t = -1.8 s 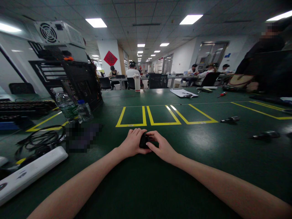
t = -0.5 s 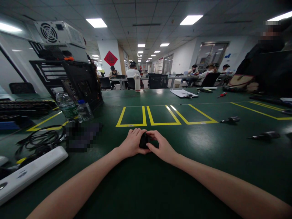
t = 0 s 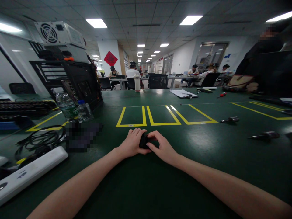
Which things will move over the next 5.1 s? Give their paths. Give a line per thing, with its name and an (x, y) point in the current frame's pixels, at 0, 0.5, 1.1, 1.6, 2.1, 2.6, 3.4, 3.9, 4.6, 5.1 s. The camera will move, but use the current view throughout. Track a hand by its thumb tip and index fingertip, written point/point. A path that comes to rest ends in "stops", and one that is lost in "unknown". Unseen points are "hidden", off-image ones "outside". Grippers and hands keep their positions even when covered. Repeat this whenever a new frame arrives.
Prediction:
black computer mouse: (144, 141) (140, 136) (141, 135) (141, 145) (122, 165) (67, 183) (131, 146) (146, 144) stops
black mouse cover: hidden (155, 147) (158, 147) (147, 145) hidden hidden hidden hidden hidden hidden
left hand: (150, 152)/(149, 132) (148, 141)/(144, 132) (147, 141)/(144, 132) (147, 155)/(146, 141) (131, 179)/(131, 156) (79, 191)/(81, 165) (138, 158)/(136, 138) (154, 157)/(152, 133) (153, 156)/(152, 136) (152, 156)/(152, 137)
right hand: (150, 144)/(147, 140) (154, 134)/(152, 130) (158, 157)/(153, 145) (148, 150)/(145, 142) (128, 172)/(127, 160) (71, 193)/(74, 174) (134, 141)/(132, 140) (151, 143)/(149, 135) (151, 145)/(150, 139) (151, 146)/(150, 141)

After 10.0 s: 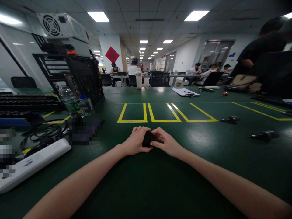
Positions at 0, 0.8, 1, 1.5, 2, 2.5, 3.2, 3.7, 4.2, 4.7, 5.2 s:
left hand: (152, 149)/(153, 132) (151, 145)/(152, 130) stops
right hand: (153, 144)/(151, 136) (152, 141)/(150, 132) (153, 138)/(151, 130) (153, 138)/(152, 130) (152, 139)/(151, 131) (152, 139)/(151, 132) (153, 141)/(151, 131) (153, 140)/(151, 132) stops

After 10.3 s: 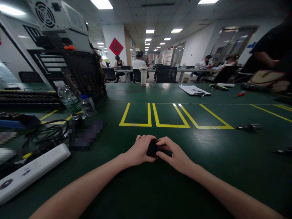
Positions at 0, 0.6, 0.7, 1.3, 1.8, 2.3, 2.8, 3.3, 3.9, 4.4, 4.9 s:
black computer mouse: (152, 148) (150, 150) (151, 152) (154, 152) stops
left hand: (157, 159)/(158, 142) (154, 164)/(155, 141) (156, 166)/(156, 141) (159, 164)/(160, 145) stops
right hand: (159, 153)/(156, 145) (156, 156)/(155, 147) (157, 155)/(156, 144) (161, 158)/(159, 148) (162, 156)/(160, 148) (163, 158)/(160, 151) stops

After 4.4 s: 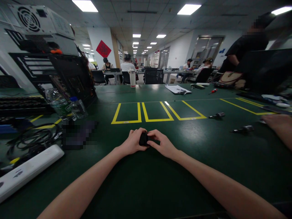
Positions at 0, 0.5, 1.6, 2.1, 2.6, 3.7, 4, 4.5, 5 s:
black computer mouse: (144, 139) (143, 139) (144, 139) (144, 138) (143, 137) (23, 207) (22, 198) (28, 194) (84, 166)
left hand: (148, 148)/(149, 134) (148, 147)/(148, 133) (148, 147)/(148, 133) (148, 147)/(146, 133) (148, 145)/(146, 134) (39, 207)/(48, 180) (36, 197)/(41, 180) (41, 190)/(42, 177) unknown
right hand: (150, 142)/(147, 136) (150, 144)/(147, 138) (150, 143)/(147, 138) (152, 145)/(148, 140) (152, 144)/(149, 135) outside/(45, 192) (123, 141)/(119, 136) (161, 129)/(158, 128) (160, 131)/(158, 129)

